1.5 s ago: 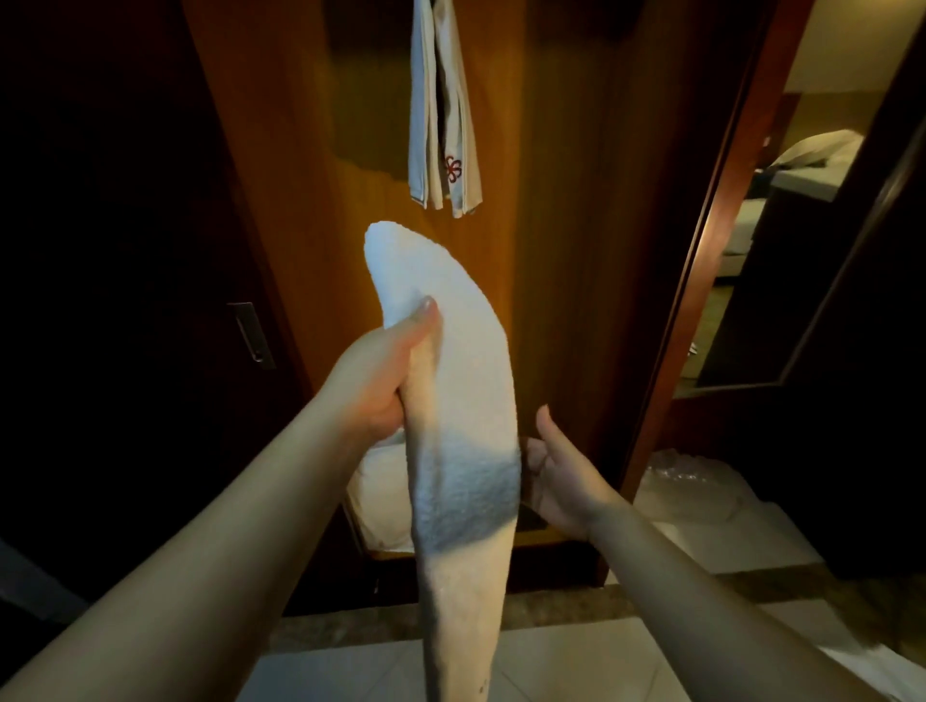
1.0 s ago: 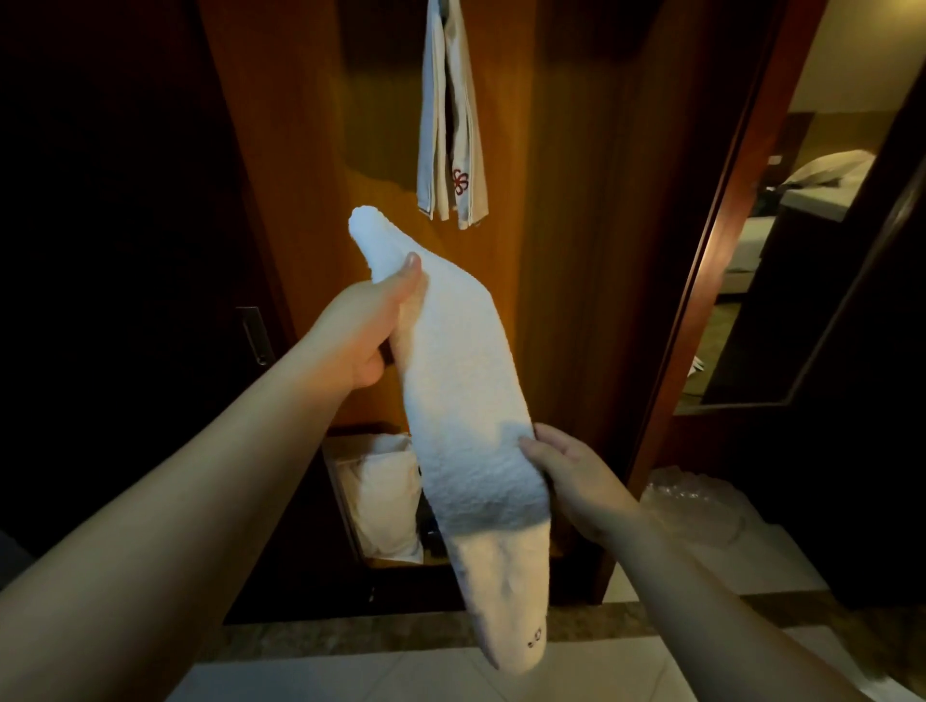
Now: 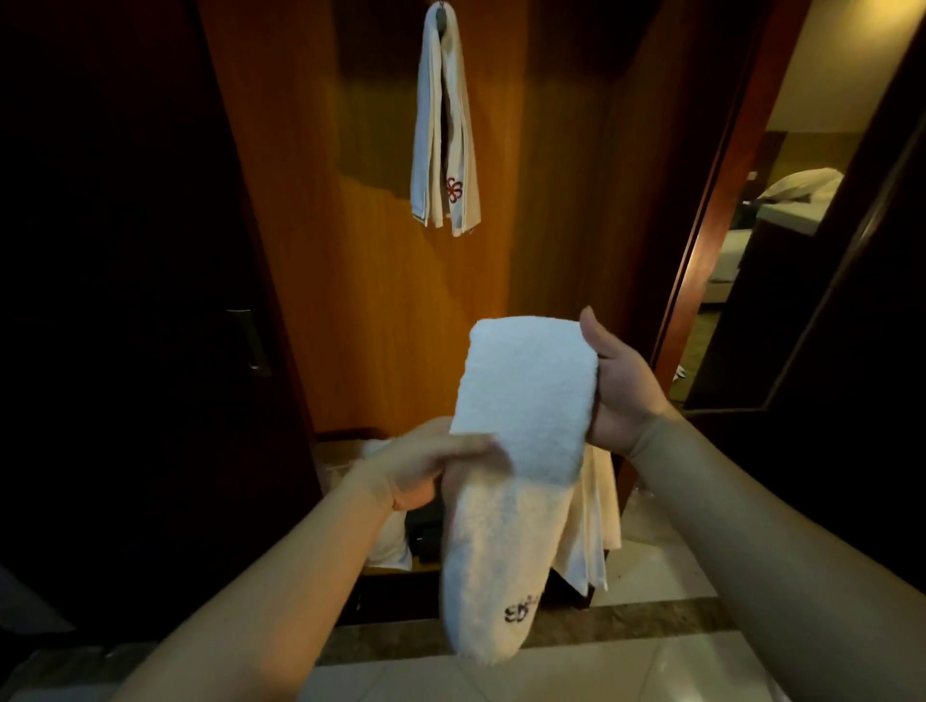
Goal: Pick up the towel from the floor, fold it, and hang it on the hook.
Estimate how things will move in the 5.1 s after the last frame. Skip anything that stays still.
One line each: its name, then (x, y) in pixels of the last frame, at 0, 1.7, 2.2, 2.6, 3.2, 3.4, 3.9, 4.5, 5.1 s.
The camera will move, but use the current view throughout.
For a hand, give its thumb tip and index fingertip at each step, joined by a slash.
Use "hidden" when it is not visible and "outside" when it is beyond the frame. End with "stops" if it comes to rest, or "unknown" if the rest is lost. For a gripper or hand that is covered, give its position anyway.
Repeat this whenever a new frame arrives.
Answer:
white towel with blue emblem: (524, 391) outside (388, 12) (393, 52) (399, 95) (410, 70) outside outside outside
right hand: (583, 310)/(520, 327) outside unknown

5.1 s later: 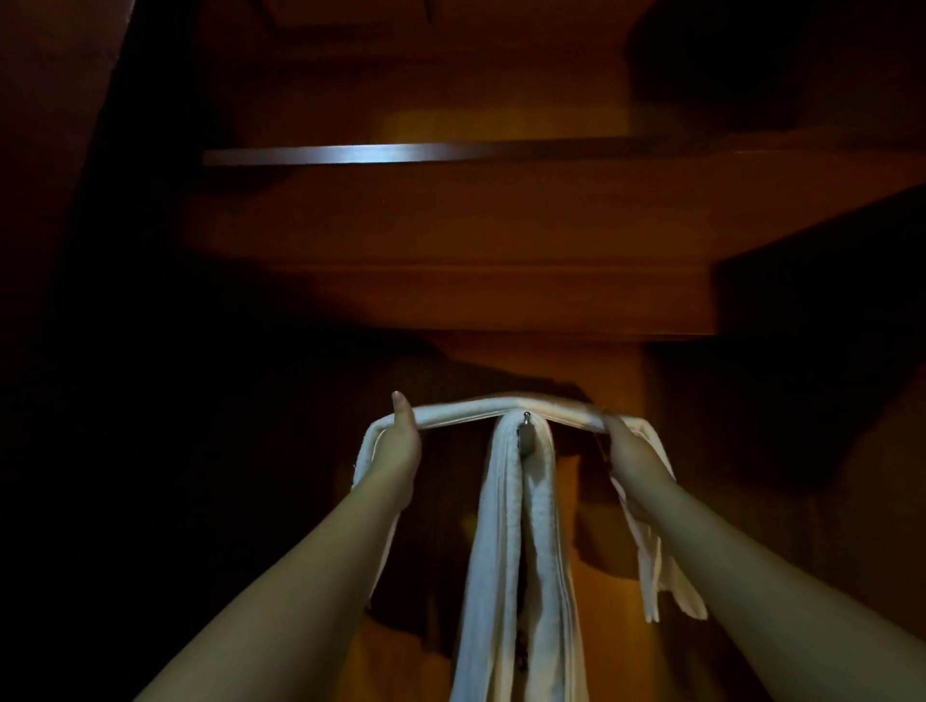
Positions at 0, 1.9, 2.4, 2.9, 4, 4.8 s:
white towel with blue emblem: (514, 404) (474, 532) stops
left hand: (401, 389)/(411, 427) outside unknown
right hand: (599, 409)/(590, 430) outside unknown

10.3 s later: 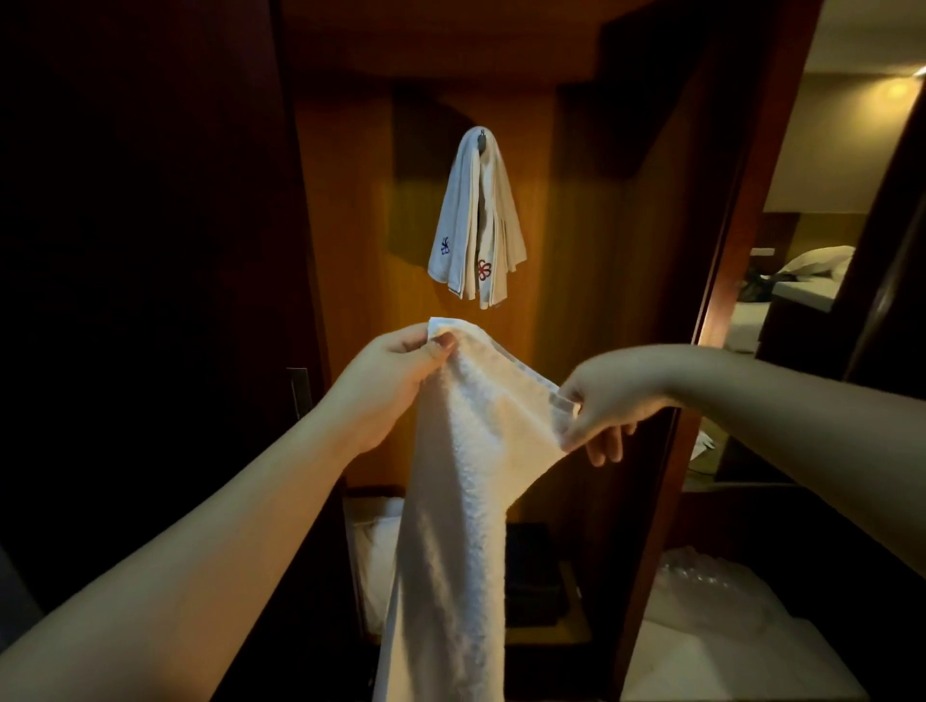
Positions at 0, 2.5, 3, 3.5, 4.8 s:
white towel with red emblem: (456, 514) (512, 592) (513, 633) (536, 653) (581, 605)
left hand: (454, 332)/(479, 333) (506, 525)/(516, 525) (452, 510)/(452, 493) (532, 471)/(547, 424) (534, 455)/(520, 454)
right hand: (556, 448)/(557, 445) (514, 512)/(508, 532) (576, 513)/(542, 517) (548, 484)/(502, 487) (591, 452)/(577, 397)

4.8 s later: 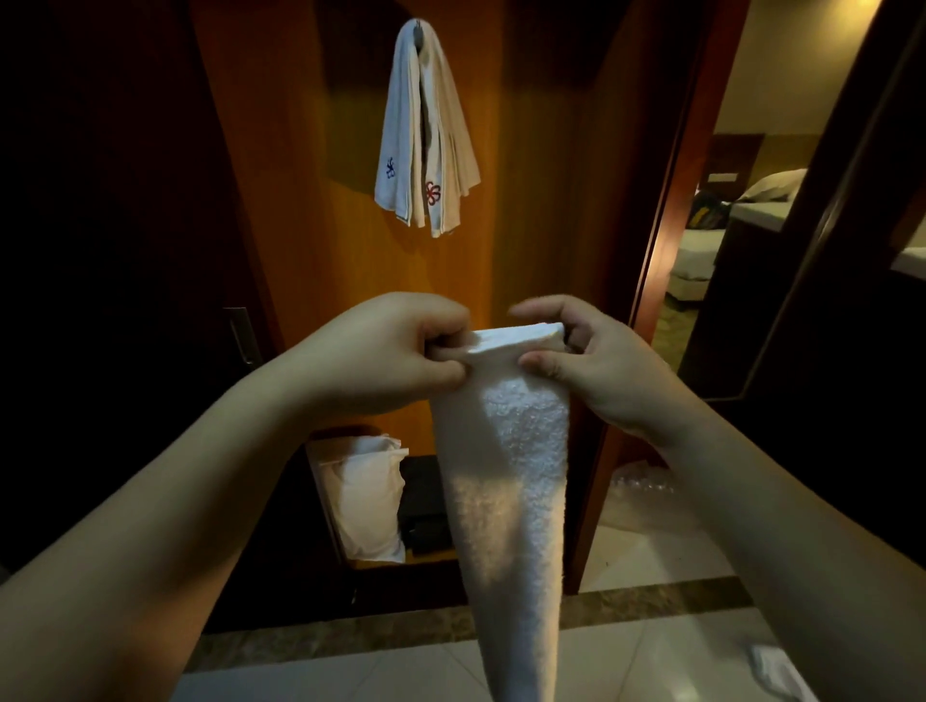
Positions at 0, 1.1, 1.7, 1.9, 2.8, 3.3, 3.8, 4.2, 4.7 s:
white towel with red emblem: (506, 507) (440, 430) (438, 430) (445, 433) (484, 473) (486, 407) (478, 281) (509, 300) (485, 281)
left hand: (462, 368)/(444, 366) (405, 271)/(411, 264) (395, 245)/(397, 242) (384, 243)/(380, 239) (420, 287)/(397, 297) (411, 317)/(423, 342) (462, 386)/(429, 347) (360, 395)/(368, 397) (273, 311)/(277, 297)
right hand: (517, 359)/(506, 305) (505, 366)/(469, 380) (481, 391)/(471, 408) (479, 385)/(489, 371) (500, 509)/(468, 491) (498, 331)/(471, 345) (474, 244)/(479, 271) (570, 214)/(584, 235) (598, 219)/(612, 240)

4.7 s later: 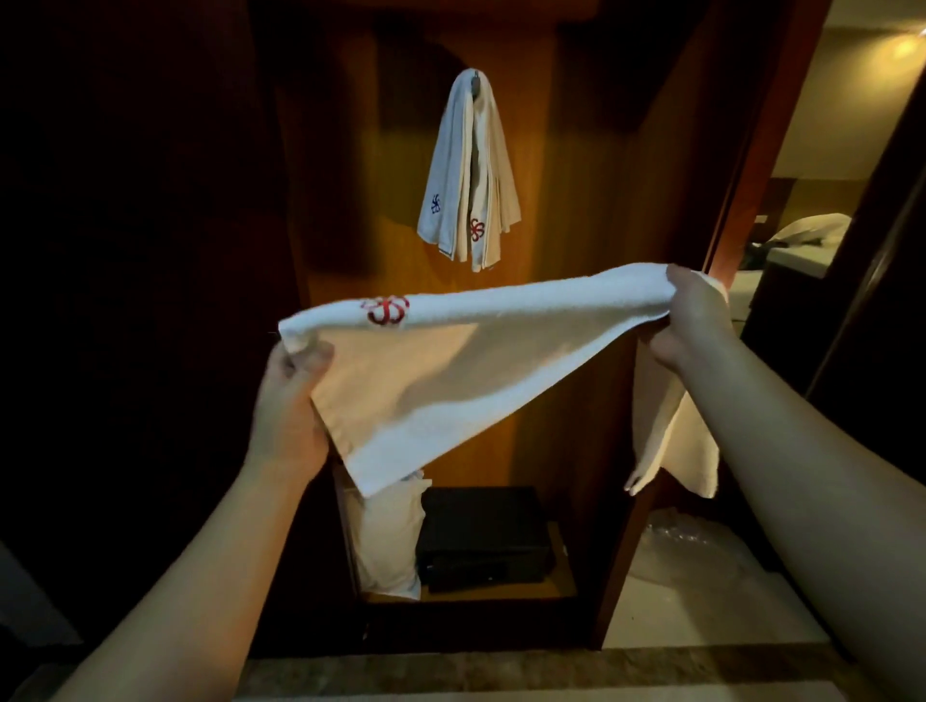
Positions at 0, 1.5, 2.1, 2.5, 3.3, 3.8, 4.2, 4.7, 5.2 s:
white towel with red emblem: (543, 326) (560, 321) (511, 238) (501, 188) (481, 104) (466, 40) (467, 65) (469, 71) (471, 72)
left hand: (339, 349)/(339, 333) (405, 478)/(399, 454) (488, 336)/(525, 333) (455, 260)/(503, 304) (408, 101)/(412, 117) (411, 36)/(409, 51) (420, 59)/(418, 75) (425, 82)/(435, 101) (458, 141)/(478, 147)
right hand: (658, 268)/(667, 289) (625, 279)/(614, 296) (541, 183)/(518, 221) (546, 120)/(533, 158) (548, 71)/(547, 112) (524, 15)/(528, 42) (514, 47)/(517, 63) (525, 59)/(521, 90) (494, 162)/(483, 177)

